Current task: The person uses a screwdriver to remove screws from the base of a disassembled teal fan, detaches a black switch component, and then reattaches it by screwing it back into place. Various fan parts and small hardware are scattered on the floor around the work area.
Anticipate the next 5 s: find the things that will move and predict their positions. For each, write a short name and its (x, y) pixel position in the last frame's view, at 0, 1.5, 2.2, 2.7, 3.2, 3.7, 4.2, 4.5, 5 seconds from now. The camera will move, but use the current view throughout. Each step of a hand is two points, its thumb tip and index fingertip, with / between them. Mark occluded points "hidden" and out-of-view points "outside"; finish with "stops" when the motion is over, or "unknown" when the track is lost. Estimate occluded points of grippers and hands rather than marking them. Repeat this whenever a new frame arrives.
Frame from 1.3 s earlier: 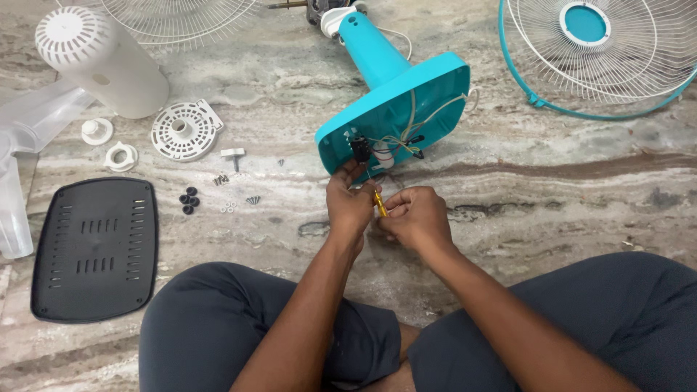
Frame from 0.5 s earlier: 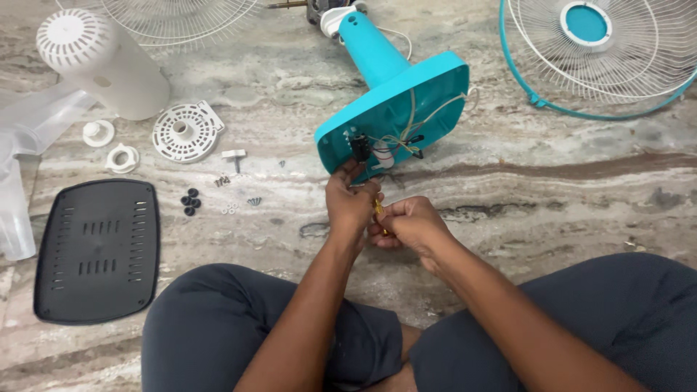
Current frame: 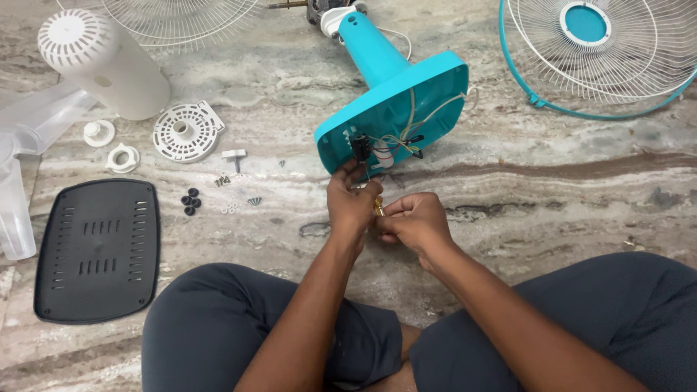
right hand: (378, 221)/(382, 218) (381, 216)/(382, 215) (382, 214)/(383, 216) (379, 213)/(381, 213) (382, 210)/(387, 206) (385, 208)/(377, 214) (384, 215)/(383, 216) (382, 213)/(384, 211) (379, 211)/(388, 209)

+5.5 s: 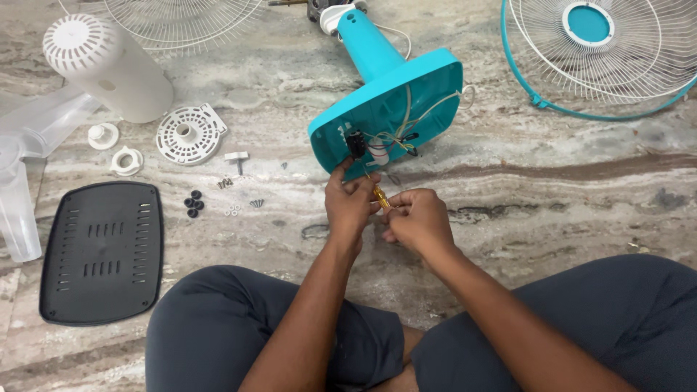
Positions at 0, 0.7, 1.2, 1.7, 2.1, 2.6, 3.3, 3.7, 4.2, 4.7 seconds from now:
left hand: (372, 180)/(353, 159) (331, 170)/(302, 157) (327, 169)/(319, 155) (334, 170)/(321, 157) (371, 178)/(317, 172) (382, 181)/(353, 185) (332, 175)/(336, 159) (336, 179)/(330, 154) (346, 183)/(331, 153) (350, 189)/(338, 154)
right hand: (392, 212)/(385, 209) (386, 209)/(386, 203) (389, 209)/(393, 201) (401, 205)/(402, 197) (398, 205)/(400, 195) (383, 202)/(390, 203) (384, 205)/(382, 212) (377, 208)/(390, 200) (386, 207)/(381, 204) (383, 200)/(391, 185)

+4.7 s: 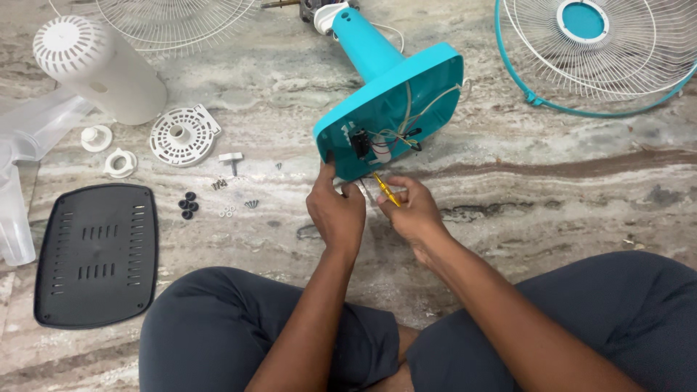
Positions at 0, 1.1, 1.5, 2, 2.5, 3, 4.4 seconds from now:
yellow-handled screwdriver: (386, 189) (389, 189) (390, 195) (389, 190) (397, 188) (392, 184) (401, 185)
left hand: (345, 188)/(332, 152) (383, 190)/(374, 191) (385, 183)/(382, 185) (362, 194)/(361, 169) (364, 201)/(362, 171) (365, 201)/(361, 170) (371, 178)/(373, 173)
right hand: (378, 198)/(387, 184) (388, 203)/(395, 186) (385, 200)/(394, 185) (397, 208)/(392, 205) (400, 207)/(410, 194) (400, 190)/(389, 198) (395, 200)/(401, 178)

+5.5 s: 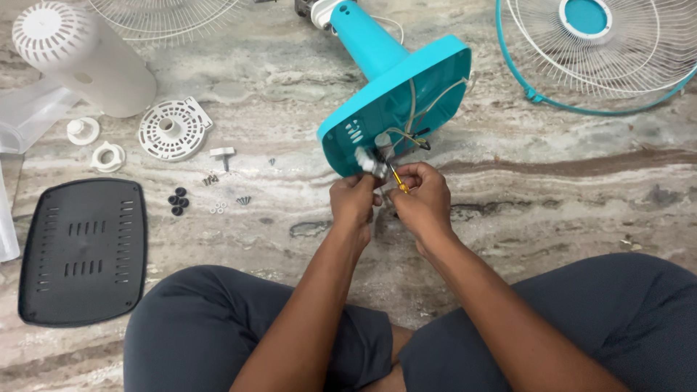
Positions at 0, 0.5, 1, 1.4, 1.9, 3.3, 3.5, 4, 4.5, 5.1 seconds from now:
yellow-handled screwdriver: (399, 181) (397, 186) (396, 190) (376, 225) (373, 226) (430, 156) (407, 169) (397, 168) (419, 156) (457, 145)
teal fan base with stand and motor: (393, 96) (393, 96) (393, 96) (393, 96) (393, 96) (393, 96) (389, 92) (373, 98) (351, 92) (358, 94)
black switch block with white buttons: (371, 164) (378, 168) (373, 170) (375, 169) (375, 169) (375, 169) (373, 165) (359, 178) (391, 194) (399, 196)
left hand: (372, 177)/(380, 178) (370, 173)/(372, 186) (358, 191)/(354, 195) (265, 165)/(257, 162) (247, 158)/(250, 162) (335, 168)/(306, 126) (332, 164)/(320, 142) (309, 158)/(307, 140) (284, 149)/(283, 128) (290, 147)/(273, 119)
right hand: (392, 193)/(397, 174) (380, 191)/(387, 176) (386, 199)/(391, 182) (375, 236)/(380, 230) (367, 236)/(376, 224) (402, 168)/(408, 170) (381, 176)/(384, 173) (373, 182)/(375, 173) (400, 171)/(408, 174) (438, 155)/(439, 152)

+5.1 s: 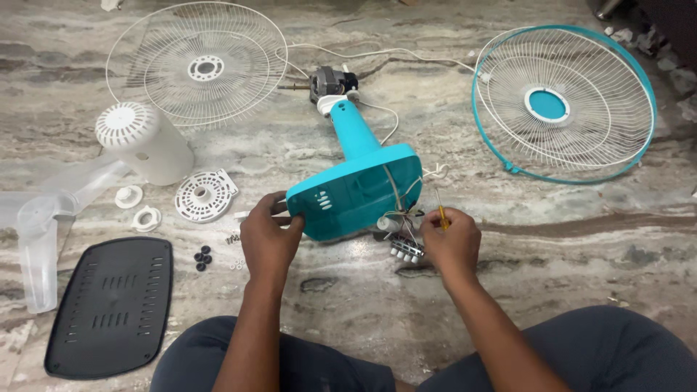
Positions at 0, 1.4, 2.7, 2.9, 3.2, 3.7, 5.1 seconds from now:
yellow-handled screwdriver: (442, 215) (404, 218) (179, 216) (198, 217) (225, 221) (227, 249) (155, 323)
teal fan base with stand and motor: (354, 182) (300, 213) stops
left hand: (301, 217)/(288, 195) (156, 211)/(146, 204) (39, 236)/(19, 234) (49, 232)/(28, 229) (52, 243)/(26, 237) (49, 284)/(18, 273) (106, 363)/(60, 354)
right hand: (427, 223)/(428, 220) (391, 211)/(381, 217) (160, 233)/(170, 225) (177, 234)/(184, 225) (205, 237)/(211, 227) (203, 265)/(210, 255) (177, 335)/(176, 330)

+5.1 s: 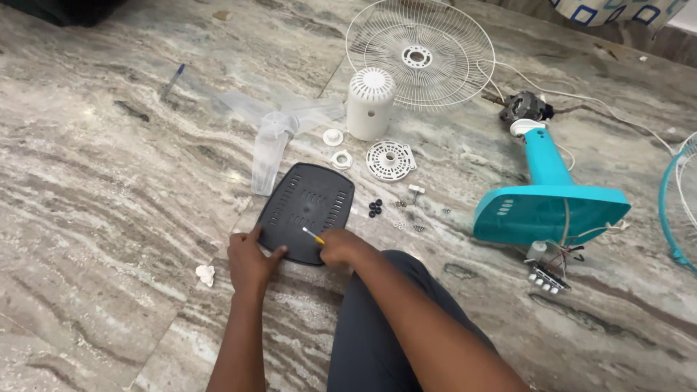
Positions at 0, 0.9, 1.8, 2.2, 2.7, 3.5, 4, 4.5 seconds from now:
yellow-handled screwdriver: (316, 237) (373, 199) (388, 190) (425, 197) (508, 216) (655, 272) (598, 265) (583, 264)
teal fan base with stand and motor: (550, 201) (550, 201) (550, 201) (550, 201) (550, 201) (641, 246) (624, 224) (604, 217)
black switch block with white buttons: (548, 280) (548, 280) (548, 280) (548, 280) (548, 280) (548, 280) (597, 296) (581, 288)
left hand: (283, 249)/(258, 228) (278, 191)/(276, 166) (270, 188)/(269, 162) (321, 181)/(317, 150) (421, 194)/(418, 157) (532, 252)/(530, 201) (521, 229)/(504, 193) (520, 231)/(492, 200)
right hand: (330, 253)/(324, 250) (377, 210)/(372, 180) (393, 198)/(390, 176) (428, 202)/(426, 180) (507, 219)/(510, 193) (645, 267)/(641, 252) (592, 271)/(583, 266) (569, 284)/(576, 277)

